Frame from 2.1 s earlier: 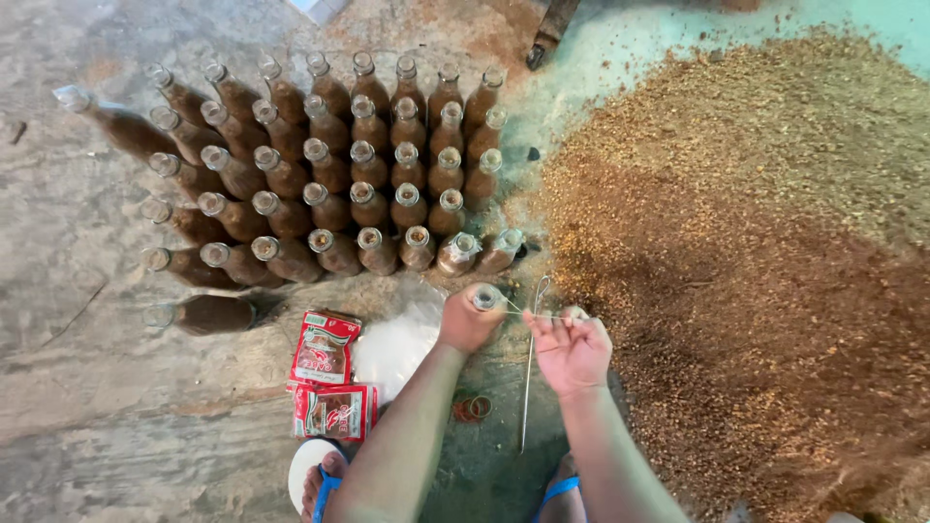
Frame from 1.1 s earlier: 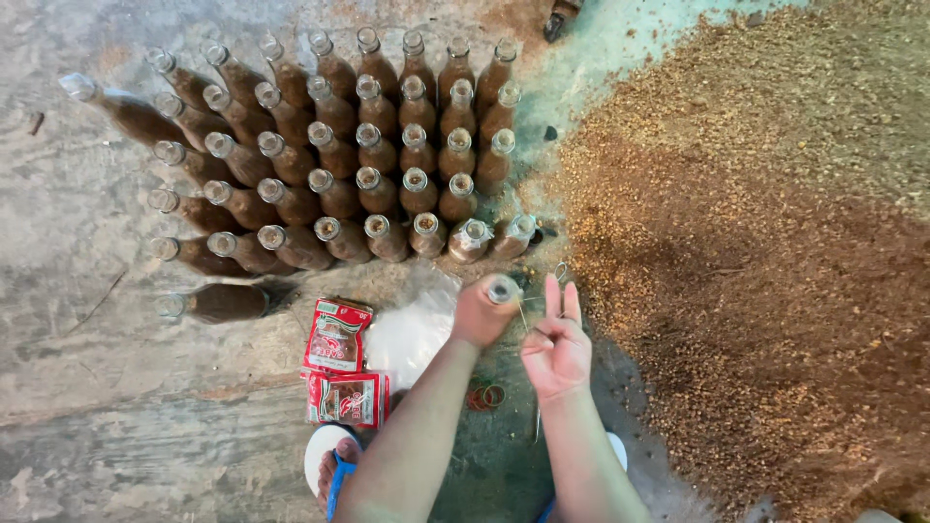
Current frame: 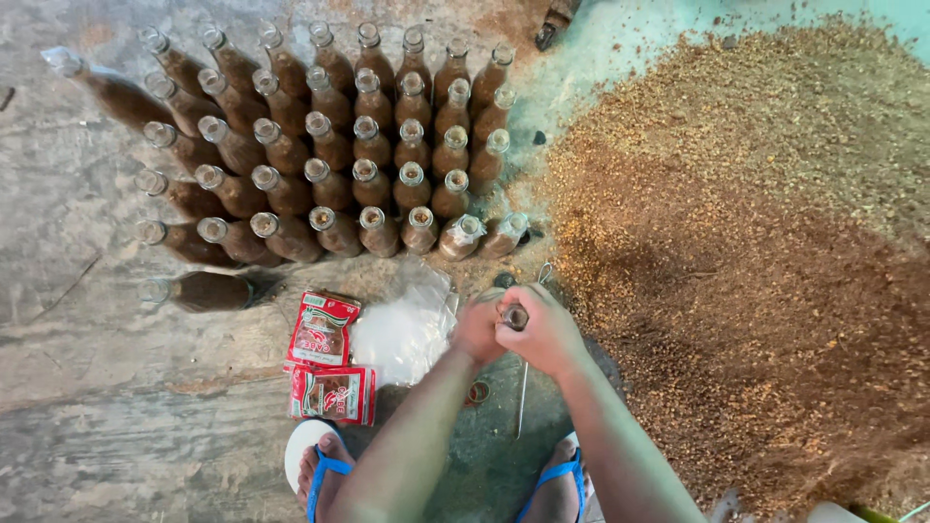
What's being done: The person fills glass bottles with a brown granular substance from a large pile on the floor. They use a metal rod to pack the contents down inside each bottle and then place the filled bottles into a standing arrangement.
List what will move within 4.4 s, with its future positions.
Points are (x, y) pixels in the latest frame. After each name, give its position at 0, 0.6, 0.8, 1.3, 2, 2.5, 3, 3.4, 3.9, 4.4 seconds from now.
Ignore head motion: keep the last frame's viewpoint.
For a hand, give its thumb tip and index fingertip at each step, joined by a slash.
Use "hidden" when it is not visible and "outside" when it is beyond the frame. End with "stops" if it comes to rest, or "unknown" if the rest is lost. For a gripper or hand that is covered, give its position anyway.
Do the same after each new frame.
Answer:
filled glass bottle: (510, 317) (499, 303) (483, 294) (478, 296) (486, 299) (483, 296) (495, 306) (502, 313) (513, 313) (506, 320)
left hand: (517, 323)/(516, 321) (529, 315)/(516, 303) (512, 303)/(500, 294) (511, 302)/(499, 292) (514, 309)/(512, 293) (506, 301)/(504, 290) (522, 313)/(512, 306) (525, 323)/(519, 308) (519, 319)/(522, 311) (512, 325)/(508, 316)
right hand: (498, 329)/(506, 301) (500, 322)/(507, 296) (517, 312)/(520, 300) (529, 318)/(521, 322) (510, 322)/(503, 293) (514, 315)/(519, 316) (579, 321)/(573, 332) (534, 309)/(541, 287) (498, 327)/(517, 297) (487, 327)/(500, 308)

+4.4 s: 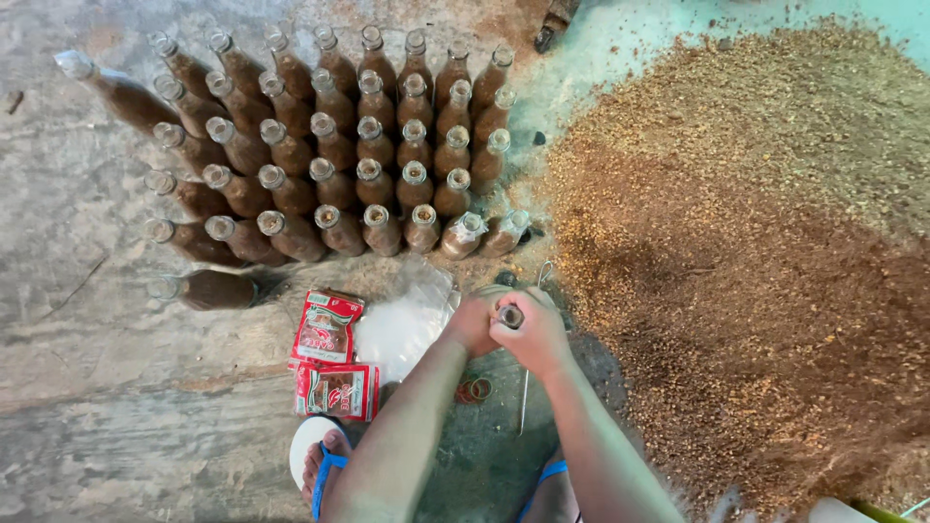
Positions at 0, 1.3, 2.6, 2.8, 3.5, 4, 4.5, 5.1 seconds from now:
filled glass bottle: (509, 317) (504, 308) (495, 196) stops
filled glass bottle: (453, 193) (453, 193) (453, 193) (453, 193) (445, 194) (453, 176) (507, 225) (540, 295)
left hand: (514, 321)/(510, 313) (496, 361)/(469, 322) (462, 353)/(456, 336) (462, 350)/(454, 334) (480, 259)/(460, 215) (478, 250)/(461, 211) (539, 281)/(490, 202) (551, 359)/(529, 273)
right hand: (489, 324)/(502, 305) (507, 303)/(517, 301) (496, 199)/(496, 178) (491, 204)/(486, 191) (448, 197)/(442, 167) (464, 173)/(463, 146) (522, 234)/(503, 165) (536, 311)/(547, 278)

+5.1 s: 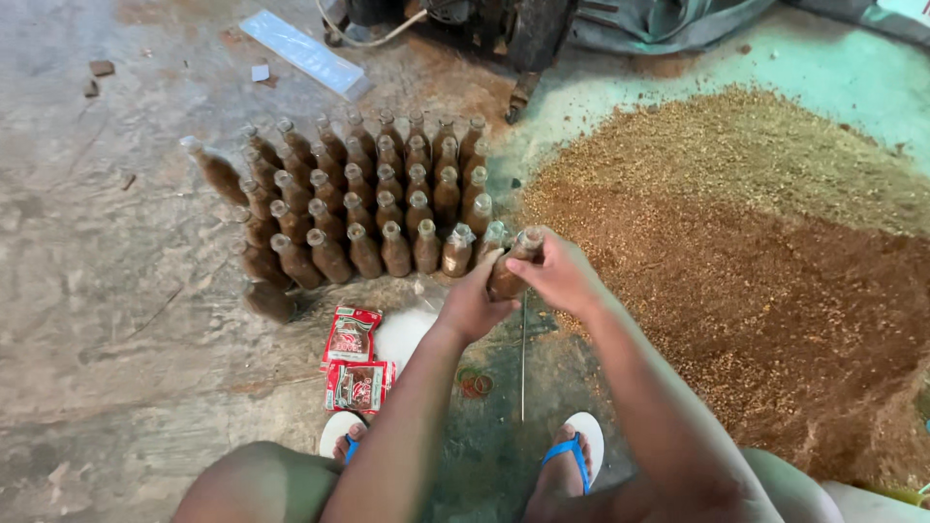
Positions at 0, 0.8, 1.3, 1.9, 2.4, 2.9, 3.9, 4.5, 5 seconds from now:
filled glass bottle: (513, 267) (508, 270) (507, 277) (503, 278) (510, 272) (505, 282) (502, 250) (496, 270) (512, 286)
left hand: (524, 309)/(504, 252) (494, 290)/(495, 272) (483, 291)/(489, 272) (479, 295)/(483, 278) (490, 295)/(498, 274) (487, 297)/(494, 278) (525, 283)/(514, 256) (524, 314)/(508, 263) (479, 318)/(460, 296)
right hand: (509, 271)/(516, 253) (499, 270)/(513, 261) (499, 276)/(510, 265) (493, 275)/(506, 272) (505, 268)/(515, 261) (499, 277)/(506, 268) (546, 236)/(514, 222) (466, 281)/(497, 216) (500, 278)/(521, 304)

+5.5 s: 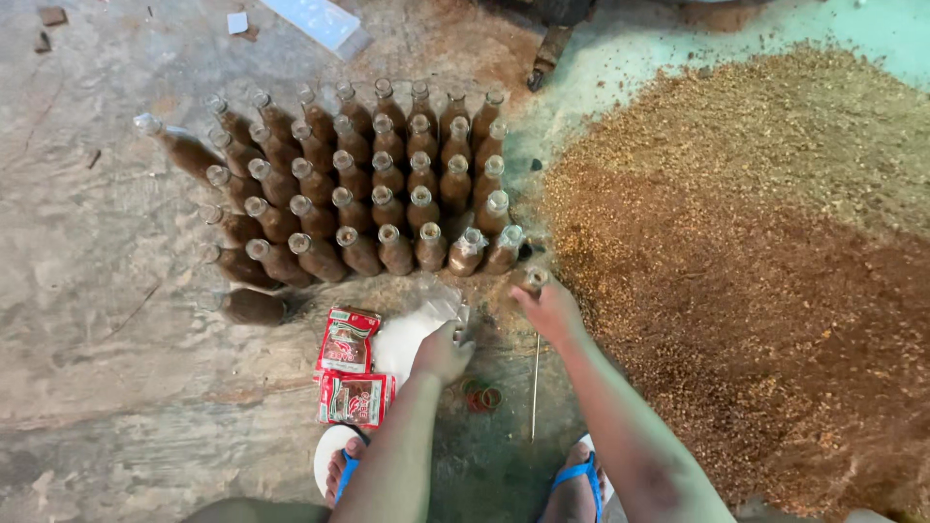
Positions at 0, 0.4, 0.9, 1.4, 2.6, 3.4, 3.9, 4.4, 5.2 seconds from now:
filled glass bottle: (529, 289) (529, 285) (506, 323) (504, 321) (504, 321) (504, 321) (504, 321) (508, 326) (510, 329)
small clear plastic sheet: hidden hidden hidden hidden (442, 394) (495, 329) (515, 308) (518, 319) (517, 323)
left hand: (475, 346)/(466, 331) (446, 339)/(442, 329) (428, 365)/(421, 350) (395, 383)/(393, 375) (431, 373)/(401, 345) (451, 310)/(460, 301) (525, 344)/(520, 311) stops
right hand: (516, 293)/(526, 313) (523, 274)/(531, 296) (496, 326)/(509, 332) (432, 346)/(446, 340) (455, 381)/(450, 385) (534, 321)/(531, 326) (531, 326)/(527, 328) (530, 318)/(532, 315) (532, 320)/(528, 321)

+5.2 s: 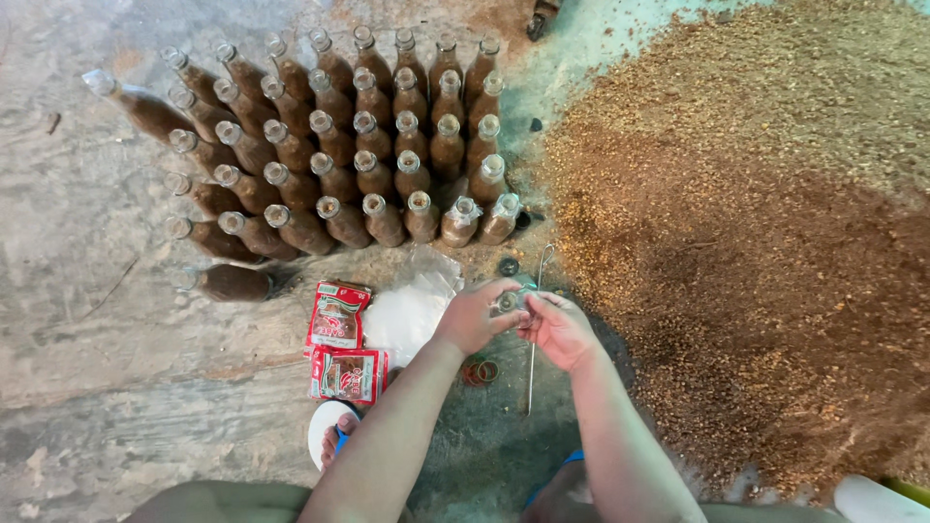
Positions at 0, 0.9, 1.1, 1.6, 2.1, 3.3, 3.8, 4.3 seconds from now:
filled glass bottle: (506, 304) (500, 305) (504, 304) (499, 306) (499, 310) (505, 315) (493, 306) (475, 286)
small clear plastic sheet: (513, 299) (513, 298) (509, 302) (501, 303) (501, 307) (505, 309) (496, 299) (476, 288)
left hand: (523, 317)/(522, 287) (522, 315)/(516, 289) (523, 313)/(515, 288) (527, 314)/(517, 297) (529, 307)/(521, 296) (520, 306)/(516, 300) (513, 308)/(498, 307) (497, 294)/(483, 303)
right hand: (529, 296)/(525, 296) (536, 303)/(530, 282) (534, 308)/(522, 288) (516, 306)/(516, 294) (513, 303)/(509, 290) (496, 317)/(497, 295) (495, 374)/(496, 365) (478, 375)/(475, 368)

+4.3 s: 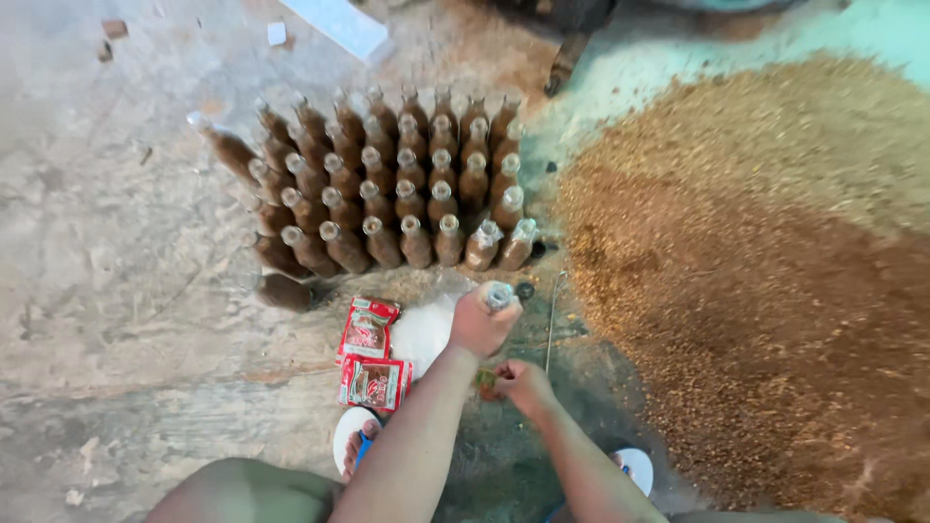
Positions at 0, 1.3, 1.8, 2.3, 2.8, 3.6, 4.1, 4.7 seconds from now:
filled glass bottle: (496, 301) (512, 350) (500, 368) (494, 366) (494, 367) (501, 357) (524, 361) (504, 352)
thin rubber band: (490, 378) hidden (532, 351) (551, 349) (516, 332) hidden hidden (537, 353)
small clear plastic sheet: (498, 295) (517, 343) (494, 323) (468, 310) (474, 317) (521, 350) (536, 354) (510, 337)
left hand: (517, 302)/(504, 309) (510, 362)/(510, 349) (532, 344)/(520, 335) (500, 332)/(496, 333) (512, 333)/(511, 323) (518, 361)/(508, 357) (539, 378)/(529, 374) (548, 357)/(521, 357)
right hand: (495, 386)/(493, 379) (498, 379)/(498, 343) (534, 370)/(553, 344) (650, 361)/(649, 389) (541, 310)/(543, 271) (504, 379)/(502, 341) (514, 385)/(524, 341) (533, 363)/(532, 347)

